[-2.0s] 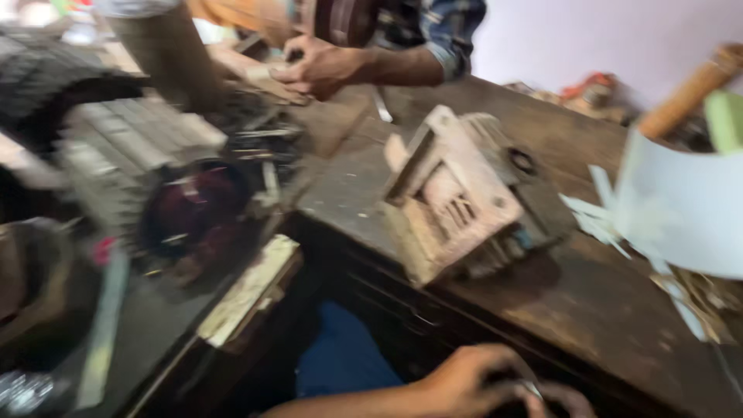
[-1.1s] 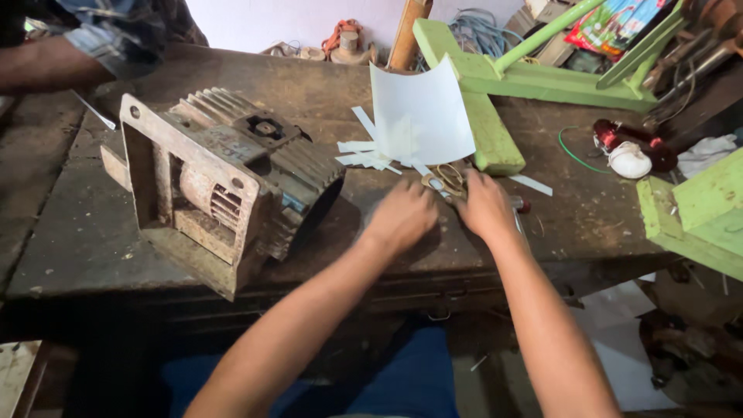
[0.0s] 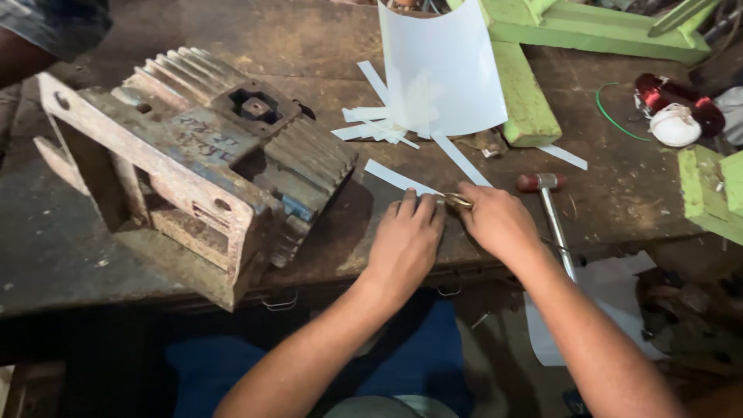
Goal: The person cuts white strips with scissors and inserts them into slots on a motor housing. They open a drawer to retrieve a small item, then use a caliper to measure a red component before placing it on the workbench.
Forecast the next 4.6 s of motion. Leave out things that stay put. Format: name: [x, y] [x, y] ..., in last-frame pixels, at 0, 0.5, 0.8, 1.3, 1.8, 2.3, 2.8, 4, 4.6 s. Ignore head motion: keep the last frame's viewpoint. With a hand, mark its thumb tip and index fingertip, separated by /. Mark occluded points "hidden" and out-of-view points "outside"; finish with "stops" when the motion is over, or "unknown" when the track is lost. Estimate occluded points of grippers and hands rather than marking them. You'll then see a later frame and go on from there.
brass-handled scissors: [457, 201] [483, 200] [491, 232] [529, 260] [460, 187] [450, 187] [462, 155] [491, 182] [491, 182]
white insulation strip: [401, 180] [411, 216] [445, 255] [462, 248] [381, 183] [388, 180] [369, 177] hidden hidden
left hand: [430, 232]/[433, 211] [456, 278]/[472, 262] [447, 340]/[472, 320] [459, 259]/[447, 247] [422, 218]/[423, 212] [422, 226]/[424, 204] [431, 205]/[445, 192] [289, 312]/[280, 290] [284, 326]/[278, 306]
right hand: [459, 203]/[462, 192] [456, 206]/[445, 213] [447, 233]/[446, 225] [469, 247]/[467, 237] [450, 190]/[456, 173] [442, 192]/[440, 177] [450, 161]/[472, 140] [311, 210]/[317, 186] [305, 193]/[318, 168]

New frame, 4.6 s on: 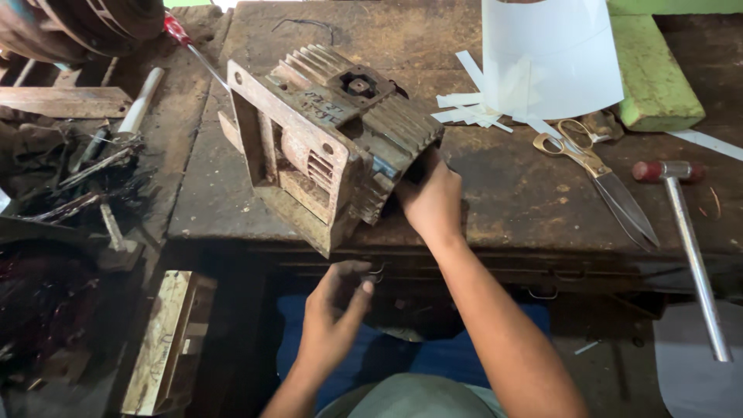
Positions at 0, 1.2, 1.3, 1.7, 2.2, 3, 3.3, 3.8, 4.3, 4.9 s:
white insulation strip: hidden [426, 274] [429, 273] [396, 255] [404, 232] [415, 196] hidden hidden hidden hidden
left hand: [368, 285]/[365, 268] [397, 266]/[396, 258] [404, 262]/[403, 256] [385, 258]/[387, 248] [375, 276]/[375, 265] [378, 293]/[379, 280] [389, 298]/[390, 284] [391, 307]/[390, 293] [400, 319]/[399, 303] [407, 329]/[407, 314]
right hand: [396, 171]/[410, 149] [446, 281]/[439, 253] [435, 286]/[434, 248] [405, 270]/[404, 245] [400, 182]/[399, 161] [408, 209]/[415, 172] [398, 188]/[400, 165] [405, 196]/[412, 175] [394, 186]/[396, 166] [432, 202]/[427, 184]

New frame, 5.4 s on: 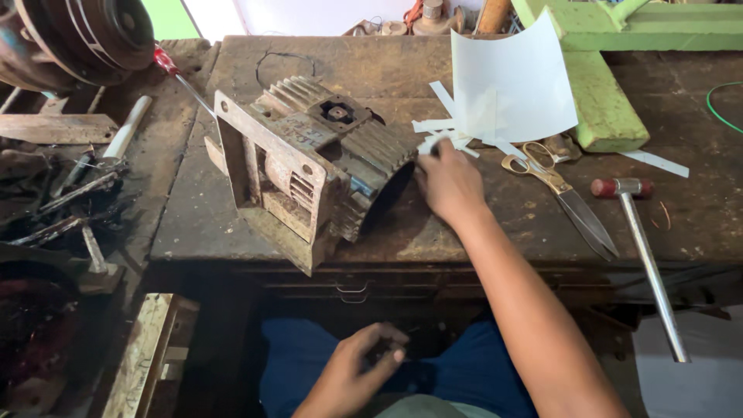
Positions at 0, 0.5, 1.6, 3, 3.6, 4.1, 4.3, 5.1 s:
white insulation strip: [437, 142] [453, 262] [336, 308] [212, 226] stops
white insulation strip: hidden hidden [462, 151] [446, 335] [446, 327] [436, 319] [460, 329] [436, 359]
left hand: [402, 355]/[401, 340] [425, 311]/[421, 289] [336, 335]/[327, 324] [442, 329]/[440, 321] [433, 323]/[432, 318] [420, 326]/[410, 311] [420, 344]/[413, 321] [371, 327]/[362, 312]
right hand: [420, 176]/[421, 160] [468, 286]/[459, 264] [440, 174]/[444, 161] [454, 329]/[463, 328] [445, 334]/[454, 326] [476, 328]/[473, 314] [487, 312]/[491, 299] [470, 348]/[471, 338]

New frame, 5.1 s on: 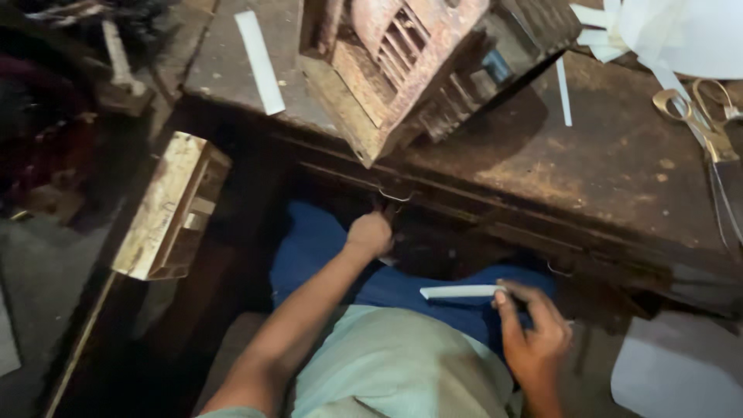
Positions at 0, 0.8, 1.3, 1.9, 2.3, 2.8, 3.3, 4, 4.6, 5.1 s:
white insulation strip: [462, 291] [513, 281] [506, 290] [460, 303] [430, 307] [431, 318] hidden hidden hidden [468, 303]
wooden drawer: [389, 211] [372, 229] [373, 226] [374, 236] [374, 235] [374, 235] [374, 235] [374, 235] [372, 239] [382, 213]
small yellow matchbox: hidden hidden hidden hidden hidden hidden hidden hidden [582, 80] [594, 45]
green and white packet: hidden hidden hidden [397, 246] [401, 235] [380, 216] [373, 218] [398, 233] [398, 233] hidden
left hand: [391, 235]/[386, 219] [417, 235]/[420, 235] [410, 243]/[404, 239] [381, 284]/[370, 275] [403, 280]/[415, 259] [341, 244]/[363, 213] [343, 247]/[352, 208] [375, 261]/[373, 216] [372, 246]/[361, 220] [386, 218]/[377, 201]
right hand: [503, 293]/[508, 284] [553, 290]/[561, 285] [546, 301]/[553, 295] [472, 274]/[473, 270] [428, 288]/[435, 284] [425, 296]/[429, 280] [391, 268]/[400, 260] [392, 267]/[401, 256] [614, 112]/[683, 74] [510, 273]/[513, 260]

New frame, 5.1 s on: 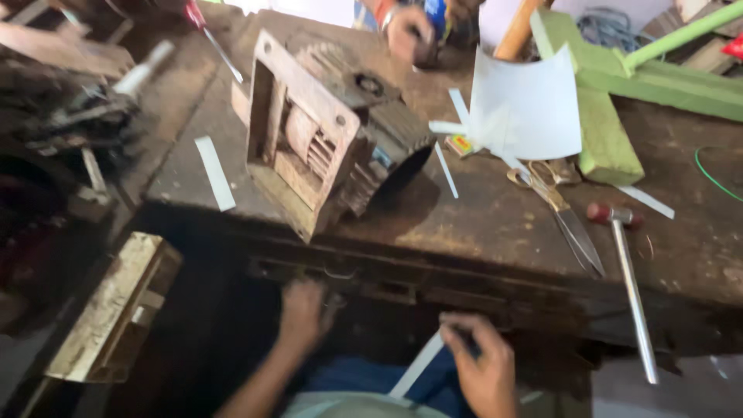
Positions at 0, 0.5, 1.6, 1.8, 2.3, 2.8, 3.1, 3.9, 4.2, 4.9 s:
white insulation strip: [418, 365] [432, 329] hidden hidden [451, 310] [444, 304] [427, 310] [442, 309] [446, 344] [437, 352]
left hand: [336, 301]/[325, 286] [423, 342]/[427, 328] [425, 308]/[424, 295] [408, 314]/[424, 299] [426, 318]/[426, 300] [427, 303]/[428, 290] [397, 305]/[405, 302] [420, 293]/[420, 284] [428, 316]/[425, 305] [429, 317]/[426, 313]
right hand: [448, 326]/[449, 315] [434, 332]/[436, 327] [439, 306]/[441, 291] [436, 305]/[438, 290] [459, 310]/[465, 289] [448, 310]/[451, 299] [454, 345]/[456, 332] [447, 314]/[452, 292] [437, 317]/[444, 297] [439, 325]/[447, 313]

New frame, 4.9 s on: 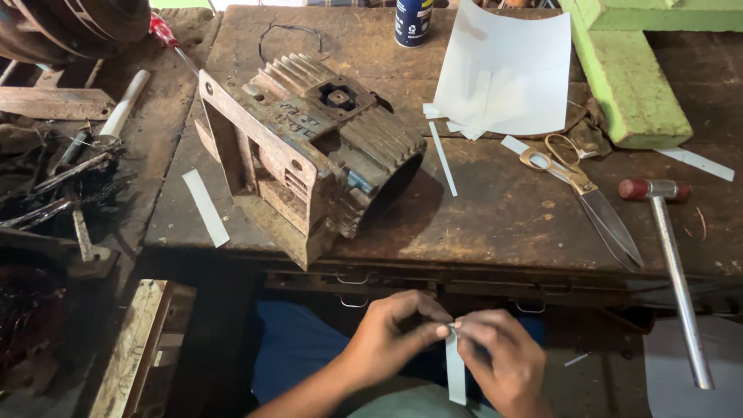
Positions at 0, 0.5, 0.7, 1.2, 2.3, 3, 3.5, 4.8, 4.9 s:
brass-handled scissors: [580, 183] [580, 183] [580, 183] [568, 169] [535, 205] [594, 221] [578, 238] [528, 198] [526, 205]
white insulation strip: [455, 366] [448, 344] [475, 322] [463, 147] [475, 179] [502, 268] [503, 267] [461, 185] [463, 184]
left hand: [443, 330]/[440, 325] [438, 320]/[439, 310] [451, 331]/[467, 306] [540, 193]/[527, 178] [506, 230]/[514, 215] [496, 331]/[521, 315] [486, 345]/[509, 331] [505, 230]/[509, 209] [500, 224]/[507, 210]
right hand: [456, 333]/[463, 323] [454, 324]/[462, 312] [471, 333]/[482, 311] [564, 182]/[594, 139] [548, 210]/[551, 192] [532, 226]/[532, 208] [528, 240]/[526, 224] [535, 208]/[545, 197] [536, 210]/[541, 196]

